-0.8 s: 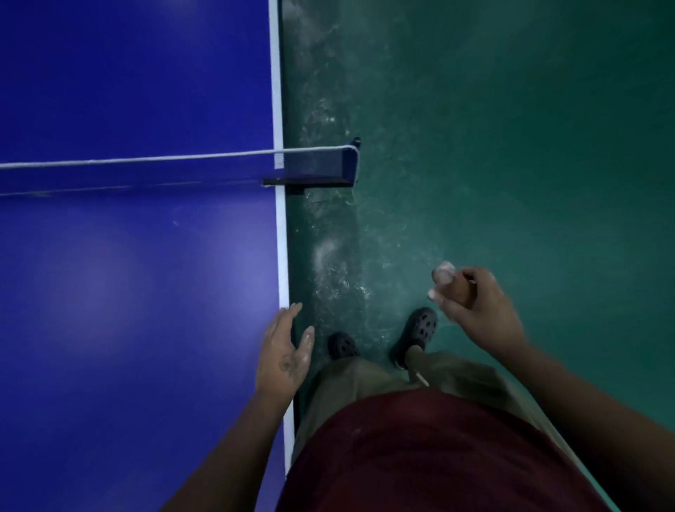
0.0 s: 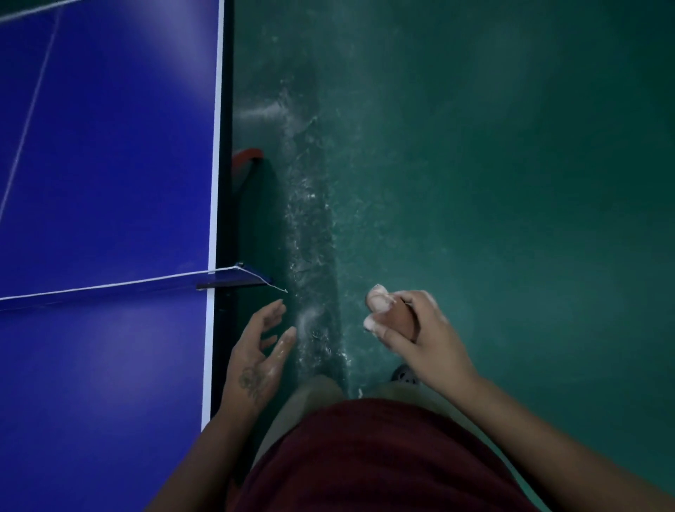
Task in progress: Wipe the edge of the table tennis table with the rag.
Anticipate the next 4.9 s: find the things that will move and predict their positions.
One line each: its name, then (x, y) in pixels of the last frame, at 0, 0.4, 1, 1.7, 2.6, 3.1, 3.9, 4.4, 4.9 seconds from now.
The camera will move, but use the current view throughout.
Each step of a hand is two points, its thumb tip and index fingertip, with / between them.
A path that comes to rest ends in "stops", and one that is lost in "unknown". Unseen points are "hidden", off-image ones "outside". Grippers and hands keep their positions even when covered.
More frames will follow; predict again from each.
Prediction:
brown soapy rag: (393, 314) (393, 247) (368, 104) outside outside outside outside outside outside
left hand: (292, 332)/(282, 302) (308, 264)/(301, 243) (293, 126)/(289, 113) outside outside outside outside outside outside
right hand: (374, 325)/(389, 303) (378, 254)/(391, 239) (353, 99)/(374, 101) outside outside outside outside outside outside

